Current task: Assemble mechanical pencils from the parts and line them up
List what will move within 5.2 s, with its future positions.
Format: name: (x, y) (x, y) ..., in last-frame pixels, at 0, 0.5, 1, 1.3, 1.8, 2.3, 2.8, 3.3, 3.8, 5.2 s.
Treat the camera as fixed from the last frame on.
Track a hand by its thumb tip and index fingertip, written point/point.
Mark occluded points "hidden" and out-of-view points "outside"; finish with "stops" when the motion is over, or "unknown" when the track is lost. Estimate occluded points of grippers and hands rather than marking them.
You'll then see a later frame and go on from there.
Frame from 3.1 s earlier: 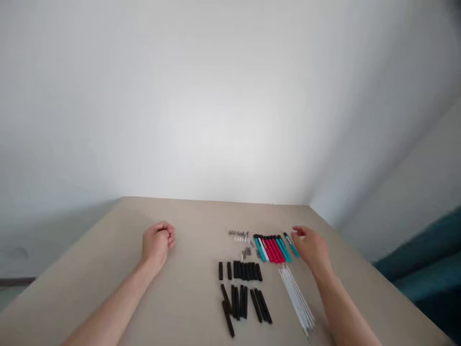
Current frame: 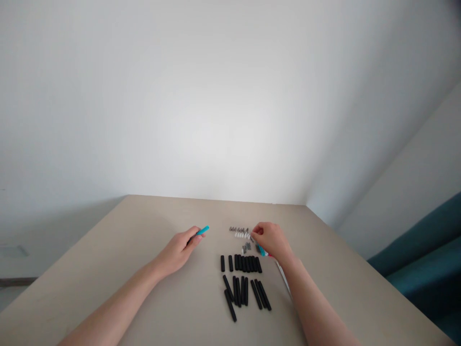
teal pencil barrel: (200, 234) (201, 234) (206, 244) (207, 245) (209, 242) (204, 233) (204, 235) (203, 234) (207, 247) (201, 249)
small white plastic insert: (249, 235) (246, 232) (218, 241) hidden hidden hidden hidden hidden hidden hidden
thin white lead tube: hidden hidden hidden hidden hidden hidden hidden hidden (243, 270) (220, 241)
left hand: (202, 236)/(204, 240) (204, 238)/(205, 244) (207, 247)/(204, 255) (207, 247)/(206, 255) (208, 244)/(211, 247) (201, 238)/(210, 226) (203, 239)/(212, 229) (203, 239)/(211, 229) (212, 252)/(218, 245) (209, 246)/(209, 255)
right hand: (255, 233)/(254, 235) (249, 231)/(248, 234) (224, 242)/(217, 243) (223, 243)/(218, 244) (222, 245)/(217, 240) (238, 230)/(239, 238) (276, 244)/(277, 246) (282, 265)/(283, 264) (227, 250)/(227, 254) (220, 241)/(218, 238)

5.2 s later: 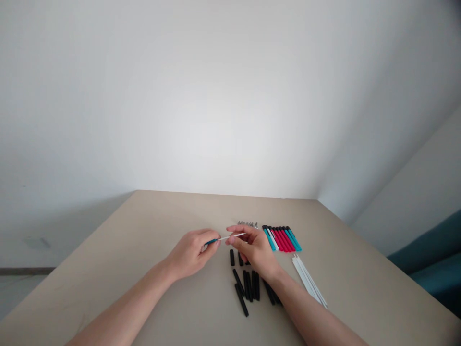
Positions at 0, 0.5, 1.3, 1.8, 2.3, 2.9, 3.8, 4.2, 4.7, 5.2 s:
small metal cone tip: hidden hidden hidden hidden hidden (256, 225) (259, 222) (236, 237) stops
right hand: (230, 237)/(227, 233) (231, 236)/(231, 245) (232, 237)/(231, 245) (261, 219)/(260, 224) (264, 236)/(263, 240) (264, 227)/(258, 225) (261, 220)/(257, 222) (239, 236)/(236, 238) (251, 235)/(248, 236) (241, 265)/(237, 265)

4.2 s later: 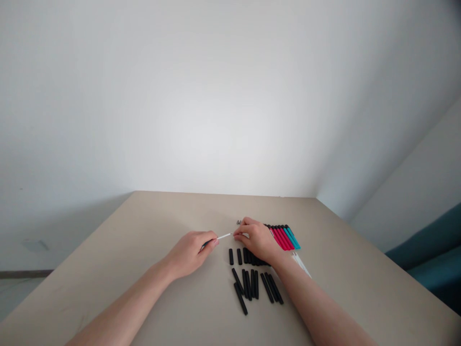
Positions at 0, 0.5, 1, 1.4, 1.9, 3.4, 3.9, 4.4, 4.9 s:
small metal spring: (260, 232) (260, 232) (260, 232) (260, 232) hidden hidden (260, 230) (232, 233) (231, 234)
long black pencil tube: (237, 280) (237, 280) (237, 280) (238, 282) hidden (216, 265) stops
right hand: (237, 235)/(235, 237) (250, 234)/(247, 235) (239, 263)/(235, 264) (236, 271)/(237, 274) (236, 253)/(237, 256) (238, 234)/(240, 240) (265, 230)/(264, 234) (236, 235)/(236, 239) (236, 235)/(236, 239)

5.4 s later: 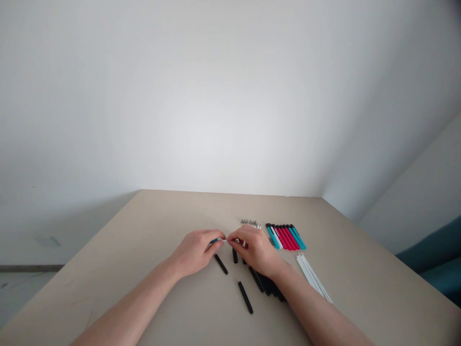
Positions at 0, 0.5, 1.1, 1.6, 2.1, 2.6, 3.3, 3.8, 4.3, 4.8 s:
teal pencil barrel: (212, 241) hidden hidden hidden (203, 235) (204, 236) (210, 239) (214, 242) stops
thin white lead tube: (222, 240) (224, 237) (221, 231) (219, 228) (218, 225) (218, 227) (220, 234) hidden hidden hidden
small metal spring: (225, 240) (228, 236) (224, 230) (222, 226) (220, 223) (221, 226) (222, 233) hidden hidden hidden
long black pencil tube: (221, 264) (221, 264) (221, 264) (224, 239) (231, 231) (234, 228) (234, 231) (228, 238) (229, 237) (225, 242)
left hand: (222, 242)/(225, 244) (221, 239)/(219, 250) (217, 234)/(216, 244) (216, 231)/(215, 239) (215, 229)/(211, 242) (214, 231)/(211, 243) (217, 236)/(212, 247) (217, 243)/(226, 235) (217, 242)/(222, 243) (220, 243)/(221, 247)
right hand: (231, 241)/(228, 244) (242, 228)/(238, 231) (228, 256)/(230, 257) (228, 244)/(229, 249) (233, 233)/(232, 237) (238, 228)/(233, 228) (241, 232)/(235, 231) (233, 239)/(227, 238) (232, 239)/(230, 237) (231, 241)/(232, 248)

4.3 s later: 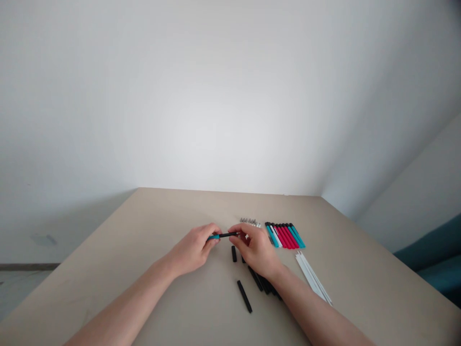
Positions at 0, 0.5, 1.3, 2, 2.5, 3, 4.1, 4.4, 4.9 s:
left hand: (217, 240)/(221, 241) (219, 240)/(220, 245) (220, 242)/(225, 242) (221, 241)/(221, 245) (221, 243)/(221, 247) (222, 245)/(219, 250) (217, 242)/(219, 250) (217, 240)/(220, 246) (219, 239)/(219, 245)
right hand: (231, 236)/(229, 234) (230, 239)/(231, 246) (231, 239)/(232, 250) (228, 240)/(234, 255) (227, 240)/(236, 256) (227, 243)/(235, 258) (228, 241)/(239, 255) stops

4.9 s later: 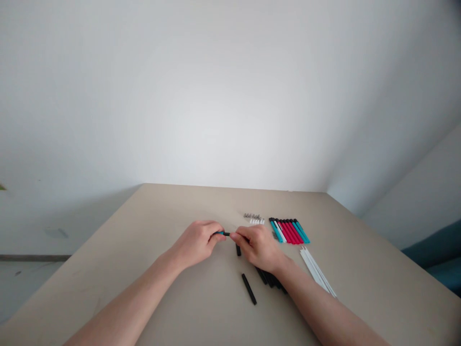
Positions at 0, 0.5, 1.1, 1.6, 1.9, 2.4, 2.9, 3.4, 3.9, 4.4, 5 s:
short black grip sleeve: (238, 250) (238, 246) (243, 226) (241, 230) (240, 231) (240, 229) (232, 235) (228, 234) stops
right hand: (233, 234)/(243, 249) (239, 256)/(237, 243) (248, 232)/(242, 224) (248, 233)/(238, 230) (246, 233)/(237, 231) (245, 231)/(236, 229) (236, 238)/(230, 234) (233, 237)/(229, 235) (233, 239)/(227, 236) (235, 237)/(232, 237) (243, 225)/(241, 230)

